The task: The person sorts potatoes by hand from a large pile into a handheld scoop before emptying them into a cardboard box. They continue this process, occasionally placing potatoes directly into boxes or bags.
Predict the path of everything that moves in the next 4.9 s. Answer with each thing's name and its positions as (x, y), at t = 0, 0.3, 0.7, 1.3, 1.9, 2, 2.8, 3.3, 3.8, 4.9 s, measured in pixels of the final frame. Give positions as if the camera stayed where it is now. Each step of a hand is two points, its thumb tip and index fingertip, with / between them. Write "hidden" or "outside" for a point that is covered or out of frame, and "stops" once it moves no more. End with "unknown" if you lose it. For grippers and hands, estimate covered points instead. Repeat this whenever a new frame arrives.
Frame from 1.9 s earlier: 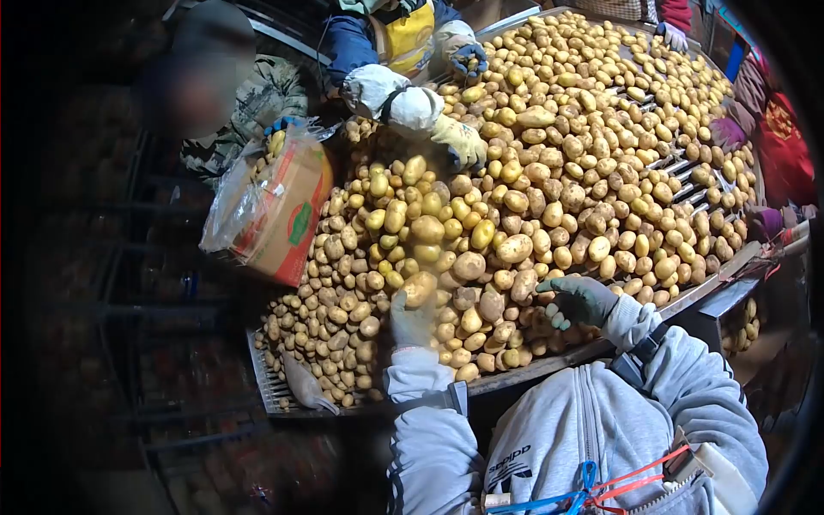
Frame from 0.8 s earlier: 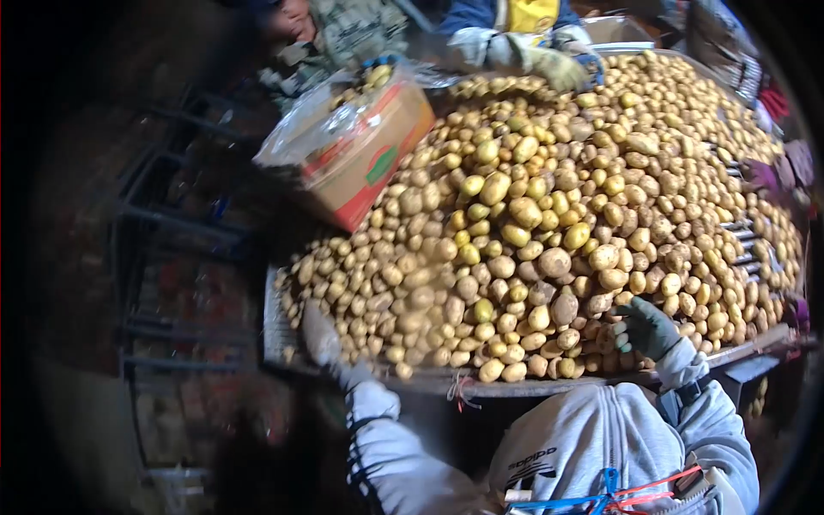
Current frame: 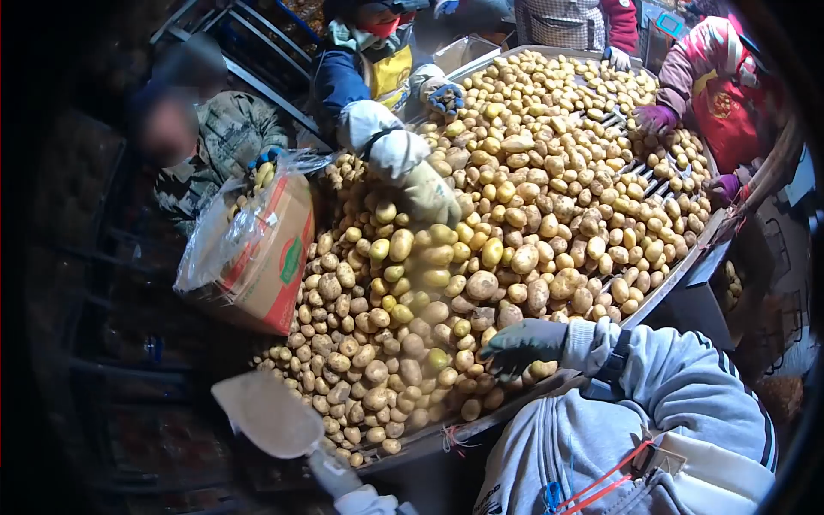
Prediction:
dirty plastic scoop: (273, 415) (476, 255) (623, 176) (624, 162) (625, 169) (623, 167) (604, 171) (599, 182) (585, 177) (603, 172)
small tan potato: hidden hidden hidden hidden hidden hidden (602, 204) (631, 222) (619, 219) (631, 218)
left hand: (312, 451)/(316, 451) (504, 355)/(510, 355) (637, 279)/(633, 294) (484, 138)/(465, 132) (477, 143)/(458, 137) (479, 145)/(462, 137) (512, 161)/(496, 157) (402, 164)/(391, 158) (474, 162)/(463, 158) (457, 143)/(455, 143)
right hand: (496, 347)/(484, 358) (540, 330)/(509, 343) (619, 235)/(624, 259) (648, 222)/(643, 225) (647, 223)/(642, 229) (647, 222)/(642, 229) (638, 229)/(628, 232) (638, 237)/(629, 234) (627, 233)/(618, 231) (639, 224)/(628, 226)

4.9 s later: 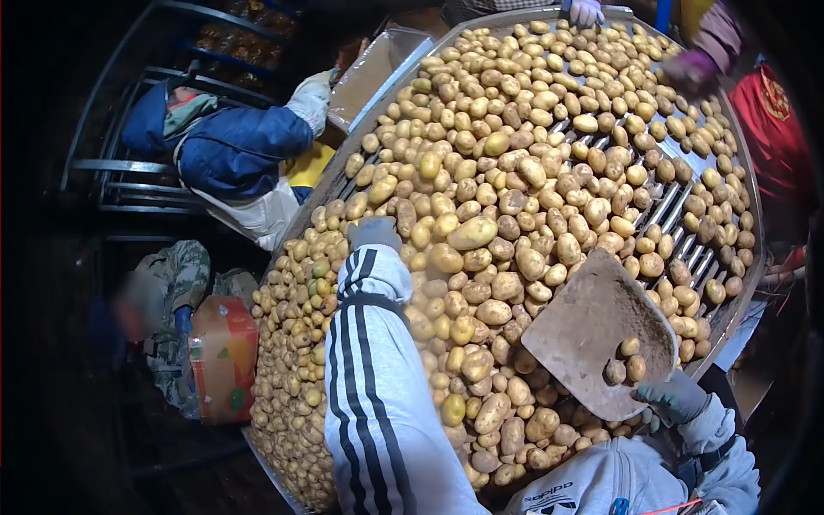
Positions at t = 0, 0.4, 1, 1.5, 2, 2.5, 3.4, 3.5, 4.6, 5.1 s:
dirty plastic scoop: (599, 332) (596, 335) (592, 333) (595, 336) (628, 377) (629, 376) (640, 375) (640, 377) (610, 384) (605, 386)
small dark brown potato: (614, 372) (615, 372) (610, 371) (613, 374) (638, 411) hidden hidden hidden hidden hidden
small tan potato: (635, 368) (636, 366) (631, 366) (634, 369) (658, 405) (659, 415) (663, 415) (665, 417) (643, 418) (640, 418)
small brown potato: (628, 348) (628, 345) (624, 346) (626, 349) (650, 387) (659, 396) (664, 397) (667, 396) (639, 402) (634, 401)
long blemished potato: (406, 216) (402, 216) (406, 211) (423, 268) (579, 363) (636, 391) (641, 395) (643, 393) (615, 393) (612, 392)
left hand: (391, 233)/(391, 228) (413, 227)/(405, 216) (417, 217)/(398, 203) (394, 261)/(418, 247) (559, 360)/(568, 342) (527, 312)/(520, 294) (598, 344)/(590, 319) (602, 326)/(595, 298) (385, 416)/(343, 417) (412, 395)/(358, 394)
right hand: (639, 395)/(630, 369) (639, 393)/(631, 376) (636, 389)/(630, 385) (639, 395)/(641, 401) (661, 427)/(658, 431) (665, 434)/(660, 435) (670, 433)/(666, 438) (673, 430)/(668, 434) (643, 438)/(645, 441) (641, 433)/(640, 438)

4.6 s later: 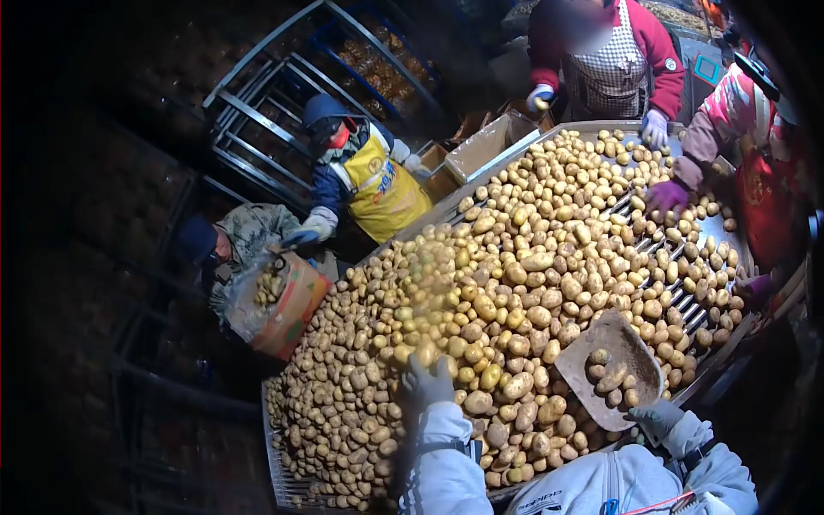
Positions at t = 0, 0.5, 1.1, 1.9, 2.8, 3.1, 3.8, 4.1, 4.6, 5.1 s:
dirty plastic scoop: (608, 363) (604, 366) (605, 366) (608, 351) (581, 356) (576, 354) (583, 348) (581, 348) (598, 353) (600, 357)
small tan potato: (631, 398) (628, 398) (628, 399) (631, 385) (612, 389) (609, 385) (609, 377) (610, 376) (625, 386) (625, 391)
small brown potato: (628, 382) (625, 382) (625, 383) (628, 369) (606, 374) (603, 371) (605, 363) (604, 362) (620, 371) (621, 375)
long blemished potato: (612, 379) (609, 379) (610, 378) (613, 364) (588, 372) (584, 371) (589, 364) (588, 362) (604, 369) (606, 373)
left hand: (443, 359)/(408, 354) (470, 346)/(431, 335) (473, 346)/(430, 333) (509, 332)/(480, 311) (433, 308)/(430, 298) (509, 322)/(515, 311) (437, 258)/(427, 254) (471, 280)/(465, 269) (504, 335)/(494, 311) (437, 371)/(419, 355)
right hand: (630, 415)/(632, 423) (629, 411)/(628, 419) (631, 413)/(626, 420) (632, 400)/(627, 401) (615, 400)/(611, 390) (611, 400)/(607, 391) (610, 389)/(608, 388) (610, 391)/(609, 391) (627, 397)/(622, 390) (628, 405)/(626, 410)

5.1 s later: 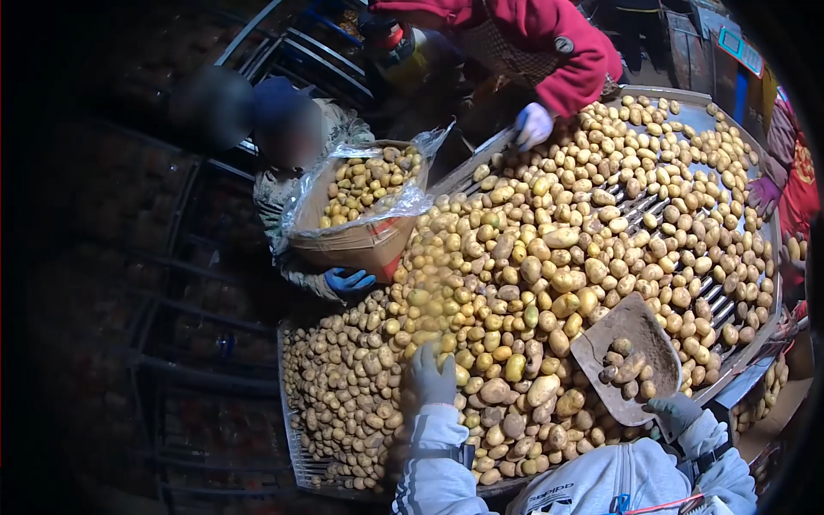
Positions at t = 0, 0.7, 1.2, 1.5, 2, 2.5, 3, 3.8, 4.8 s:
dirty plastic scoop: (624, 350) (625, 349) (624, 350) (624, 345) (620, 334) (613, 346) (604, 357) (636, 372) outside
small tan potato: (648, 390) (648, 389) (648, 388) (647, 384) (645, 374) (639, 383) (632, 393) (656, 410) outside
small brown potato: (645, 372) (646, 371) (646, 372) (644, 367) (643, 355) (636, 365) (629, 376) (654, 392) outside
long blemished potato: (630, 368) (630, 367) (629, 367) (629, 362) (626, 351) (619, 363) (611, 374) (637, 388) outside
green-tinged potato: hidden hidden hidden hidden hidden (433, 335) (439, 348) (529, 384) hidden
left hand: (453, 359)/(433, 342) (448, 345)/(422, 335) (493, 321)/(468, 306) (520, 336)/(494, 312) (441, 333)/(423, 323) (438, 338)/(427, 328) (424, 348)/(437, 341) (523, 360)/(544, 359) (612, 341)/(613, 324)
right hand: (649, 406)/(647, 411) (644, 405)/(642, 411) (648, 407)/(646, 414) (650, 397)/(646, 401) (649, 389)/(644, 393) (642, 397)/(640, 400) (632, 411)/(631, 409) (660, 424)/(650, 434) outside

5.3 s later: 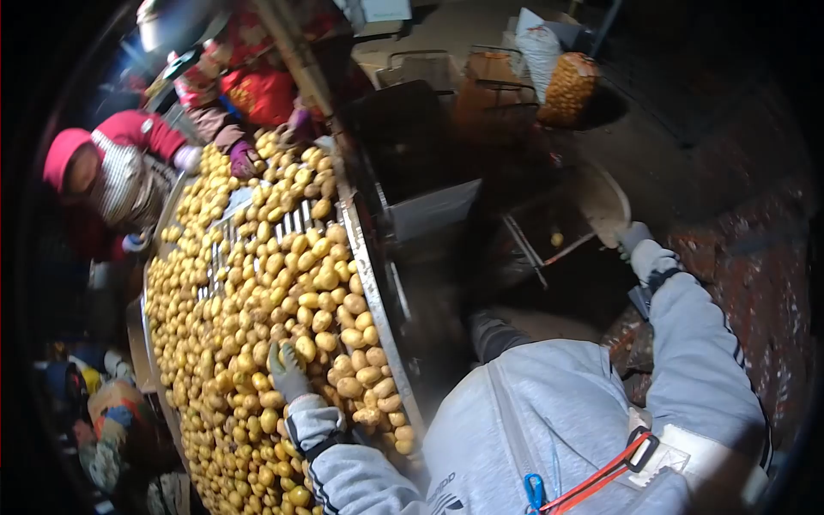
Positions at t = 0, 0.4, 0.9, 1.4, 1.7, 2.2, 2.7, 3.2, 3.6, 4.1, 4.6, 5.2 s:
dirty plastic scoop: (599, 200) (454, 215) (342, 338) (329, 380) (327, 395) (325, 414) (326, 415) (308, 391) (301, 358) (308, 317) (304, 311) (306, 310)
oblong yellow potato: hidden hidden (363, 349) (349, 361) (349, 379) (345, 402) (348, 403) (335, 380) (330, 354) (339, 316) stops
oval yellow potato: hidden hidden hidden (282, 420) (323, 377) (327, 424) (329, 412) (312, 379) (306, 347) (317, 305) stops
round golden potato: hidden hidden hidden hidden hidden (302, 472) (355, 439) (309, 408) (298, 373) (305, 332) (301, 324) (303, 322)
round greenish potato: hidden hidden hidden hidden hidden hidden hidden (289, 380) (285, 350) (295, 301) (294, 294) (297, 292)
small golden potato: hidden hidden hidden hidden hidden hidden hidden hidden (332, 325) (351, 293) (343, 289) (345, 288)
slender yellow potato: hidden hidden hidden hidden hidden hidden hidden hidden hidden (329, 311) (326, 289) (328, 288)
left hand: (285, 346)/(275, 341) (289, 340)/(279, 340) (292, 438)/(281, 439) (285, 430)/(271, 428) (302, 486)/(283, 492) (305, 471)/(281, 471) (290, 490)/(285, 492) (252, 450)/(248, 447) (251, 381)/(231, 382) (218, 350)/(206, 353) (194, 371)/(194, 352) (203, 364)/(192, 360)
right hand: (617, 231)/(618, 238) (513, 242)/(519, 249) (396, 317)/(404, 316) (380, 359)/(387, 356) (379, 377)/(384, 374) (380, 402)/(362, 401) (375, 403)/(362, 400) (362, 383)/(359, 382) (352, 354)/(357, 356) (361, 315)/(363, 317) (351, 310)/(351, 314) (352, 310)/(355, 313)

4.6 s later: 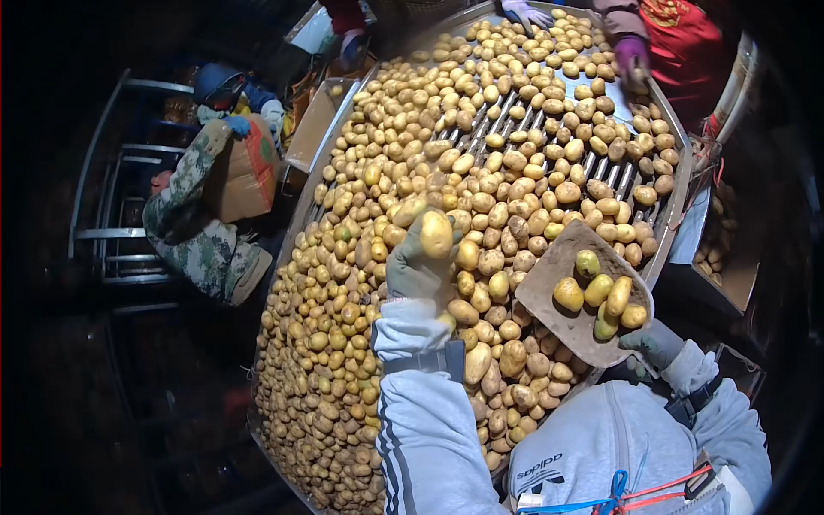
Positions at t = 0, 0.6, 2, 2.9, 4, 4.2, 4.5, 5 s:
dirty plastic scoop: (582, 288) (580, 285) (611, 310) (596, 309) (590, 316) (593, 315) (594, 313) (605, 314)
oblong yellow potato: (606, 322) (605, 319) (625, 348) (619, 344) stops
round golden potato: (568, 295) (567, 291) (593, 312) (583, 311) (578, 317) stops
round greenish potato: (587, 264) (586, 261) (613, 284) (604, 283) (596, 289) stops
small golden potato: (632, 315) (632, 313) (651, 343) (645, 341) stops
slender yellow potato: (619, 296) (617, 294) (641, 322) (637, 321) stops
small yellow potato: hidden hidden hidden hidden (469, 342) (479, 334) (563, 335) hidden
plump golden potato: hidden hidden hidden hidden hidden (517, 320) (517, 320) (559, 325)
left hand: (419, 241)/(428, 214) (411, 215)/(397, 199) (506, 276)/(498, 255) (505, 301)/(493, 280) (474, 344)/(457, 330) (487, 336)/(482, 322) (523, 344)/(505, 324) (560, 340)/(550, 303)
right hand: (626, 343)/(616, 336) (624, 341)/(616, 336) (640, 365)/(637, 373) (634, 362)/(628, 362) stops

